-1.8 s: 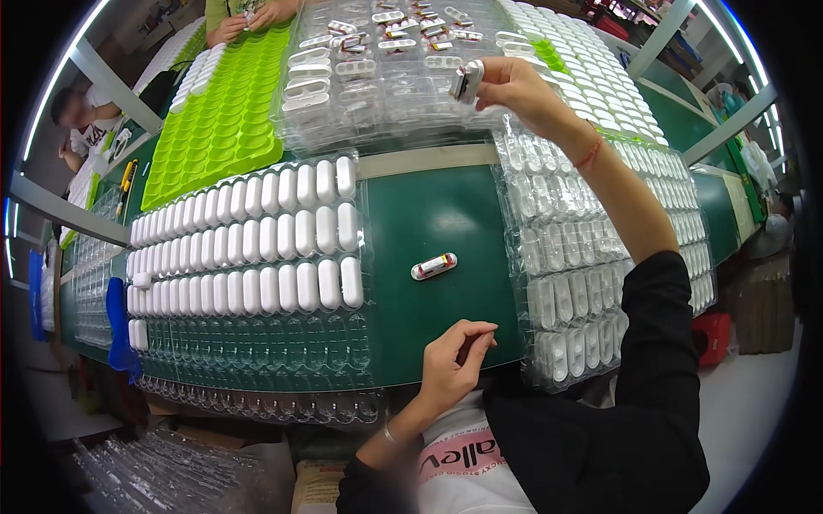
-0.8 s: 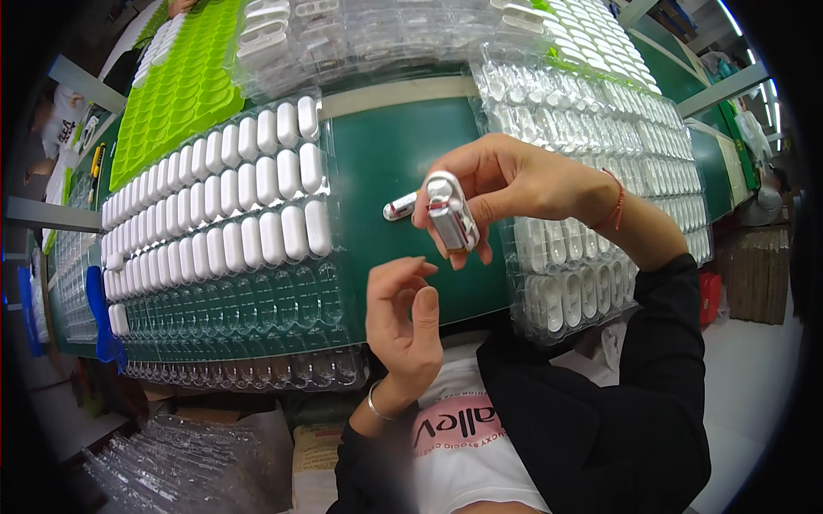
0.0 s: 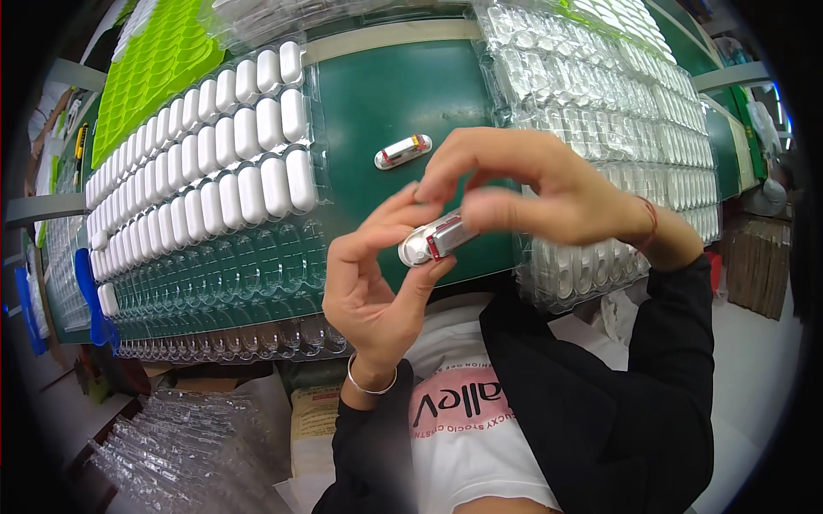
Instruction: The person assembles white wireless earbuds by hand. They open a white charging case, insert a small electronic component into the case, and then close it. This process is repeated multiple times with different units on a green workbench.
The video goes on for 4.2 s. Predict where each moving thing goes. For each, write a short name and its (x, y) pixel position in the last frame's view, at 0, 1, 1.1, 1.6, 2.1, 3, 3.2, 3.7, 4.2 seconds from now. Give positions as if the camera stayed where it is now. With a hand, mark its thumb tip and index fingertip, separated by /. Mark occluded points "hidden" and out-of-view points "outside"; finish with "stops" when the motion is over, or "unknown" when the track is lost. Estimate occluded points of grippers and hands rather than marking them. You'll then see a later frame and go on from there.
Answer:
white insert with battery and red circuit board: (435, 239) (444, 245) (443, 245) (450, 264) (451, 279) (434, 234) (426, 238) (421, 181) (425, 172)
left hand: (451, 255)/(402, 227) (461, 259)/(431, 235) (459, 267)/(425, 242) (477, 279)/(437, 256) (470, 285)/(422, 273) (446, 266)/(418, 214) (438, 266)/(405, 209) (123, 299)/(115, 293) (102, 297)/(98, 307)
right hand: (458, 225)/(428, 195) (461, 244)/(459, 225) (461, 253)/(459, 230) (472, 253)/(462, 240) (465, 295)/(457, 240) (475, 250)/(461, 241) (467, 240)/(448, 236) (443, 176)/(429, 167) (686, 116)/(661, 119)

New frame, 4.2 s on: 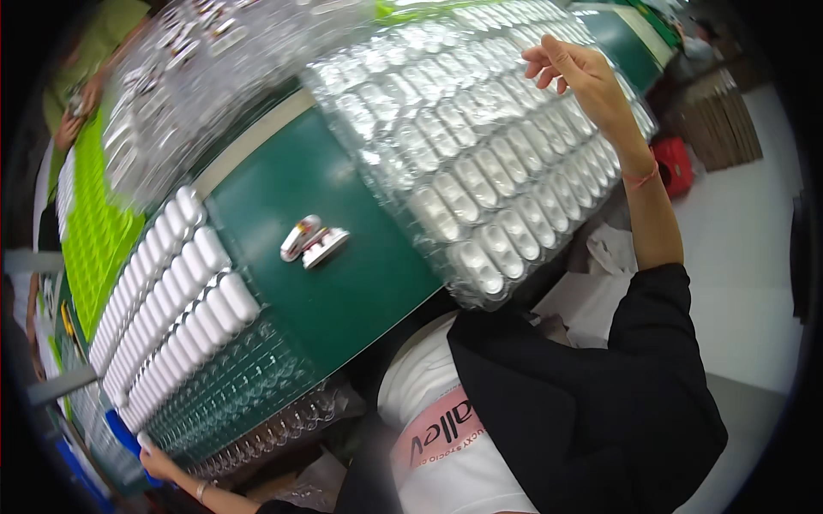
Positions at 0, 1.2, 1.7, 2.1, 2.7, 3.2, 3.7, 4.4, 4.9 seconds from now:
white charging case body: (147, 443) (383, 354) (383, 327) (454, 277) (361, 303) (355, 297) (351, 305) (370, 301) (373, 295)
white charging case lid: (502, 252) (502, 252) (508, 260) (494, 265) (382, 276) (373, 269) (376, 269) (378, 270) (388, 270)
left hand: (140, 439)/(140, 449) (399, 368)/(350, 331) (396, 345)/(355, 307) (458, 299)/(434, 263) (373, 318)/(324, 288) (365, 315)/(321, 283) (348, 320)/(315, 283) (372, 319)/(337, 279) (379, 312)/(343, 273)
right hand: (542, 49)/(525, 68) (498, 284)/(497, 254) (495, 270)/(497, 254) (494, 269)/(493, 254) (404, 301)/(352, 243) (395, 296)/(347, 238) (395, 295)/(346, 242) (399, 281)/(350, 249) (405, 274)/(354, 253)

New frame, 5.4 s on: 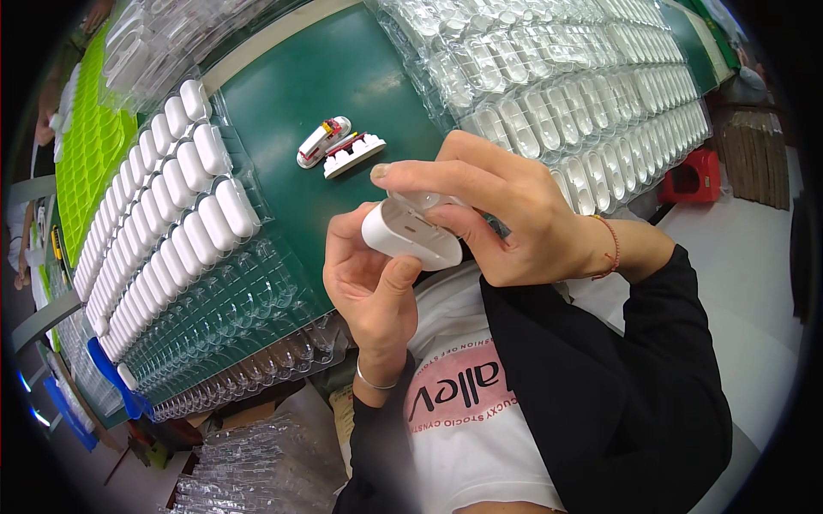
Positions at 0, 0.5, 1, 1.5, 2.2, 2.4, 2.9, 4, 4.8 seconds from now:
white insert with battery and red circuit board: (352, 154) (352, 154) (352, 154) (352, 154) (345, 159) (352, 157) (365, 138) (365, 129) (370, 170)
white insert with battery and yellow tape: (323, 141) (323, 141) (323, 141) (323, 141) (323, 141) (323, 141) (323, 141) (331, 147) (342, 139)
white charging case body: (410, 236) (409, 240) (400, 236) (373, 219) (373, 283) (373, 289) (380, 283) (406, 214) (367, 216)
white charging case lid: (426, 203) (425, 200) (407, 201) (376, 179) (376, 250) (377, 256) (384, 250) (413, 183) (354, 177)
left hand: (409, 264)/(372, 205) (413, 272)/(365, 210) (407, 257)/(351, 206) (413, 243)/(324, 203) (416, 280)/(326, 269) (417, 285)/(324, 275) (427, 279)/(333, 267) (445, 213)/(365, 185) (407, 208)/(317, 194)
right hand: (447, 207)/(393, 175) (435, 221)/(373, 191) (427, 232)/(359, 185) (404, 241)/(418, 227) (376, 153)/(359, 149) (384, 142)/(356, 148) (378, 132)/(374, 110) (380, 112)/(374, 109) (395, 172)/(381, 161)

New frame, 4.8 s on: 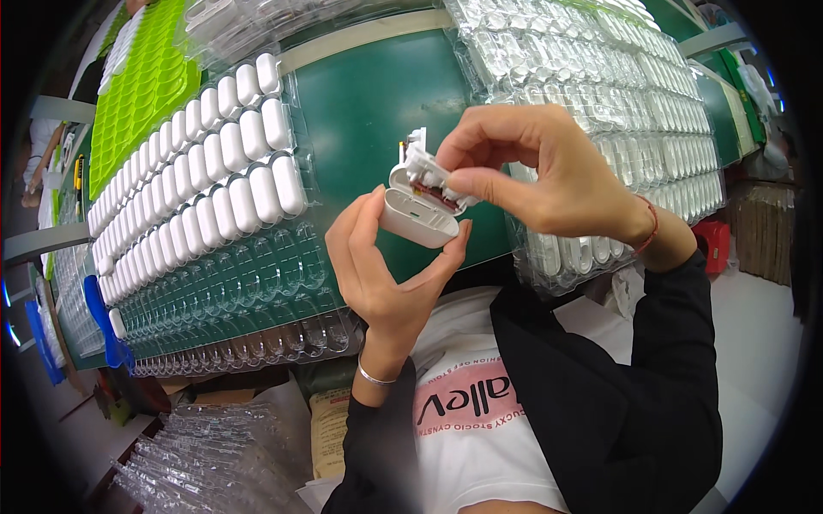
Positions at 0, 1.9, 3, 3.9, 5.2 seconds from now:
white insert with battery and red circuit board: (437, 179) (398, 201) (406, 200) (407, 194) (447, 247)
white charging case body: (418, 220) (405, 219) (414, 218) (416, 214) (448, 261)
white charging case lid: (414, 182) (396, 174) (402, 175) (406, 167) (462, 214)
left hand: (451, 221)/(382, 188) (429, 219)/(367, 190) (437, 218)/(376, 192) (448, 210)/(381, 183) (478, 254)/(405, 231)
right hand: (459, 185)/(448, 173) (431, 206)/(421, 203) (439, 204)/(432, 200) (448, 199)/(441, 195) (468, 248)/(450, 286)

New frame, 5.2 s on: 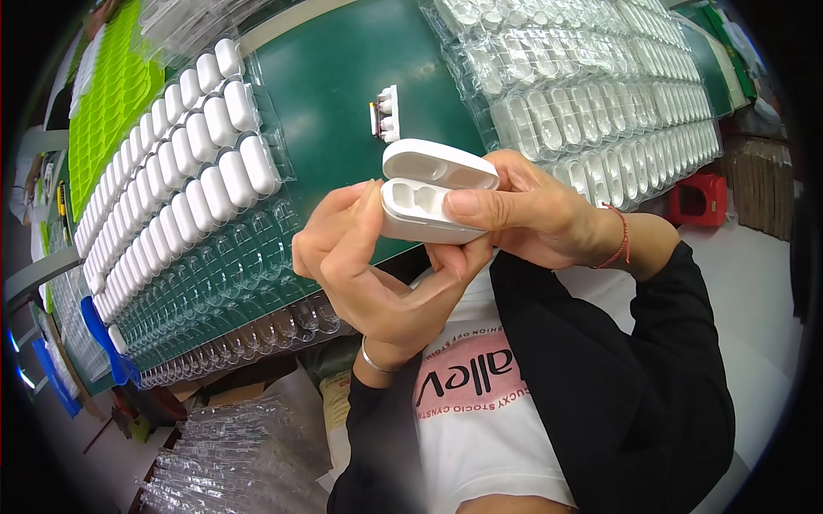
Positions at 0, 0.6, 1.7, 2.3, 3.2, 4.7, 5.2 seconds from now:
white insert with battery and red circuit board: (426, 202) (414, 209) (445, 209) hidden hidden (435, 296) (437, 302)
white charging case body: (431, 218) (414, 222) (455, 232) (453, 295) (441, 328) (434, 302) (438, 306)
white charging case lid: (440, 164) (427, 173) (464, 180) (454, 273) (439, 318) (418, 288) (427, 285)
left hand: (466, 210)/(375, 188) (448, 225)/(359, 193) (477, 234)/(416, 198) (442, 315)/(379, 256) (442, 328)/(429, 307) (428, 300)/(434, 306) (419, 307)/(432, 306)
right hand: (449, 199)/(436, 247) (434, 222)/(412, 255) (447, 225)/(426, 244) (467, 295)/(441, 258) (453, 318)/(442, 306) (433, 279)/(445, 304) (446, 284)/(435, 296)

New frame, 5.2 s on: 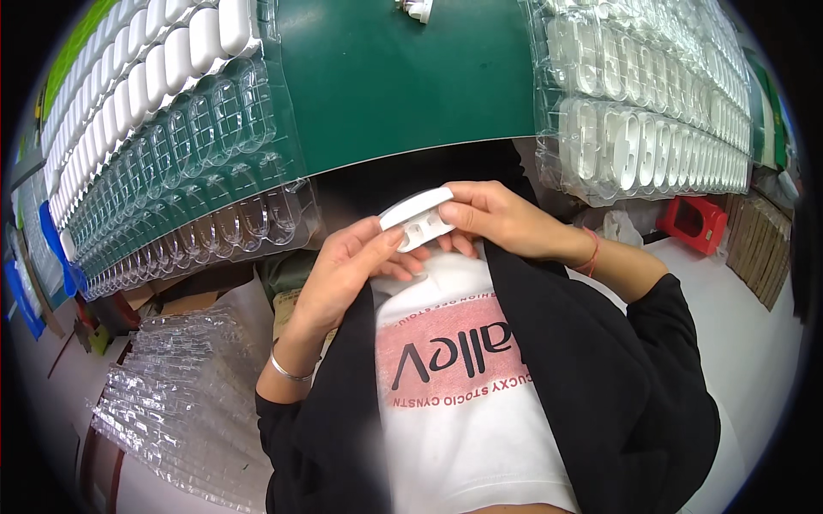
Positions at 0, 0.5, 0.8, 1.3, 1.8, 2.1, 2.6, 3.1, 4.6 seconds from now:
white insert with battery and red circuit board: (423, 230) (439, 222) (451, 217) (455, 221) (458, 228) (469, 249) (460, 222) hidden hidden
white charging case body: (423, 235) (416, 226) (449, 222) (455, 226) (458, 232) (466, 252) (461, 229) (465, 188) hidden
white charging case lid: (415, 207) (413, 213) (430, 195) (439, 187) (439, 193) (452, 226) (446, 194) (465, 169) hidden
left hand: (400, 231)/(414, 233) (413, 224)/(411, 209) (430, 239)/(431, 209) (388, 201)/(407, 176) (421, 225)/(404, 166) (436, 256)/(426, 179) (398, 214)/(395, 159) (442, 212)/(405, 140) (513, 91)/(529, 57)
right hand: (440, 210)/(421, 222) (429, 211)/(419, 198) (450, 249)/(447, 217) (455, 253)/(455, 216) (455, 258)/(461, 212) (468, 255)/(448, 209) (462, 256)/(457, 197) (477, 212)/(457, 140) unknown

